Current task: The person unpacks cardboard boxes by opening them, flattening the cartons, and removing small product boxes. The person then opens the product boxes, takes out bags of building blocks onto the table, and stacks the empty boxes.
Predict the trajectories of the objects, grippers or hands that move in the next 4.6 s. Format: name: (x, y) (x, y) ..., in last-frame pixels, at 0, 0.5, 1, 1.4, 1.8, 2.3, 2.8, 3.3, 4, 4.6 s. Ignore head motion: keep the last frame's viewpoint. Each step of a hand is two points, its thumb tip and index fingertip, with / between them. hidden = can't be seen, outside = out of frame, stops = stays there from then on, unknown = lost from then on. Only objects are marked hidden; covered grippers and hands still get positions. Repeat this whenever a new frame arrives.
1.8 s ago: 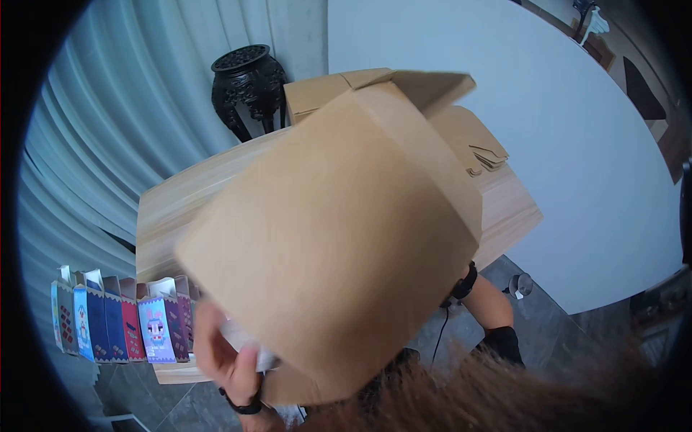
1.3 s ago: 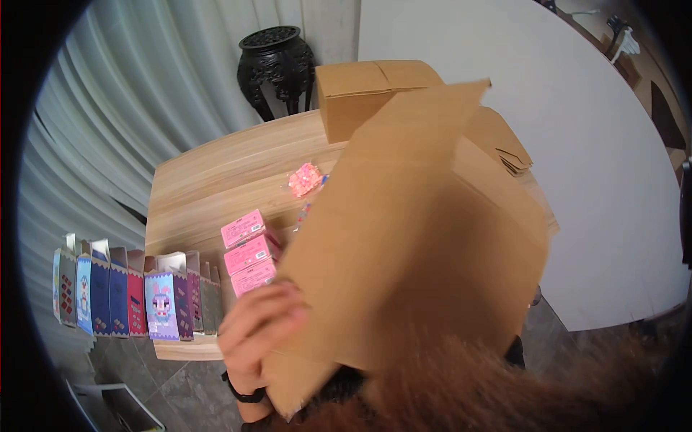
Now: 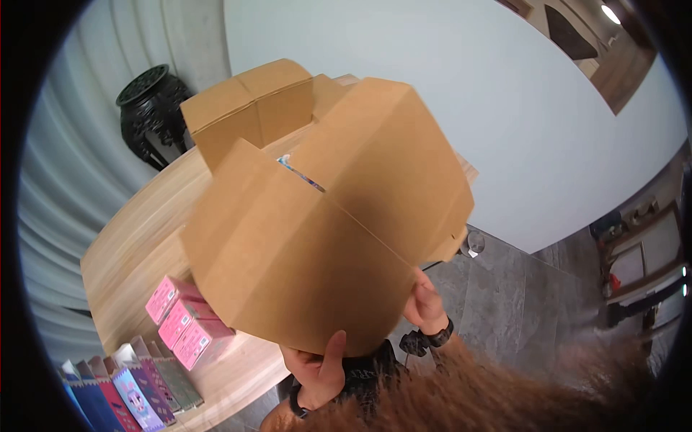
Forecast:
flattened brown cardboard carton: (335, 221) (379, 210) (382, 66) (364, 108) (364, 110) (366, 113) (361, 111) (341, 121) (342, 114) (355, 111)
left hand: (329, 332)/(286, 311) (352, 335)/(338, 319) (290, 290)/(280, 287) (267, 312)/(262, 314) (270, 328)/(271, 337) (268, 327)/(267, 338) (268, 326)/(266, 335) (230, 346)/(180, 357) (222, 343)/(173, 343) (223, 348)/(174, 348)
right hand: (425, 293)/(392, 264) (441, 250)/(431, 230) (414, 71)/(409, 72) (386, 107)/(390, 111) (387, 124)/(390, 128) (386, 127)/(389, 121) (387, 127)/(389, 121) (394, 133)/(399, 128) (320, 147)/(331, 123) (337, 147)/(343, 121)

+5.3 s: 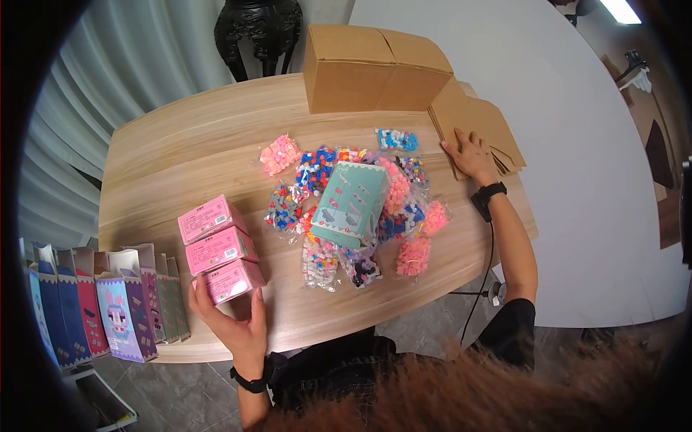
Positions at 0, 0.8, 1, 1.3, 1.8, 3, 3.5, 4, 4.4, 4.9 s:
teal product box: (350, 203) (346, 204) (354, 195) (352, 249) (232, 333) (246, 301) (236, 310) (205, 310) (251, 305) (210, 325)
left hand: (253, 292)/(196, 276) (255, 285)/(198, 251) (251, 293)/(192, 261) (277, 335)/(214, 322) (223, 362)/(182, 322) (256, 342)/(192, 302) (244, 353)/(174, 307) (207, 355)/(146, 313) (267, 354)/(199, 312) (241, 356)/(159, 351)
right hand: (443, 145)/(457, 129) (357, 240)/(349, 184) (365, 237)/(348, 189) (363, 291)/(344, 254) (293, 352)/(239, 295) (277, 301)/(265, 277) (290, 281)/(277, 259) (344, 178)/(339, 168) (325, 249)/(311, 216) (312, 252)/(288, 224)

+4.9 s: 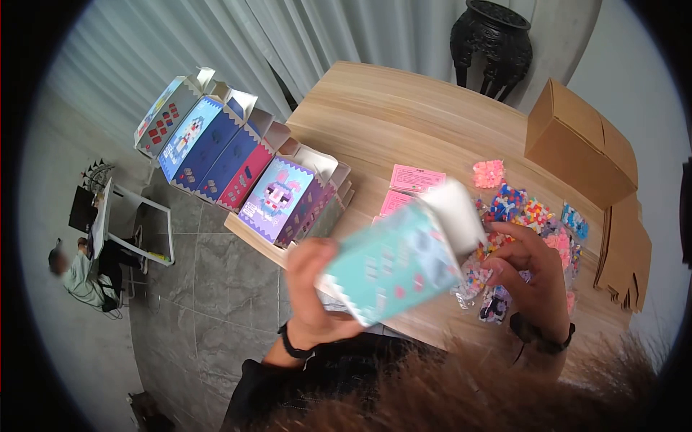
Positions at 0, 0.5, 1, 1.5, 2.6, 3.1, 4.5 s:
teal product box: (395, 261) (270, 187) stops
small pink product box: (397, 236) (397, 236) (397, 236) (397, 236) (397, 236) (404, 274) (436, 284)
left hand: (377, 301)/(325, 248) (259, 245)/(207, 229) (269, 239)/(257, 246) (286, 233)/(269, 240) (377, 267)/(344, 246) (415, 291)/(384, 240) (422, 305)/(409, 252)
right hand: (496, 264)/(495, 232) (482, 266)/(480, 235) (478, 265)/(476, 236) (476, 266)/(476, 236) (473, 265)/(473, 238) (470, 278)/(470, 250) (476, 296)/(464, 245)

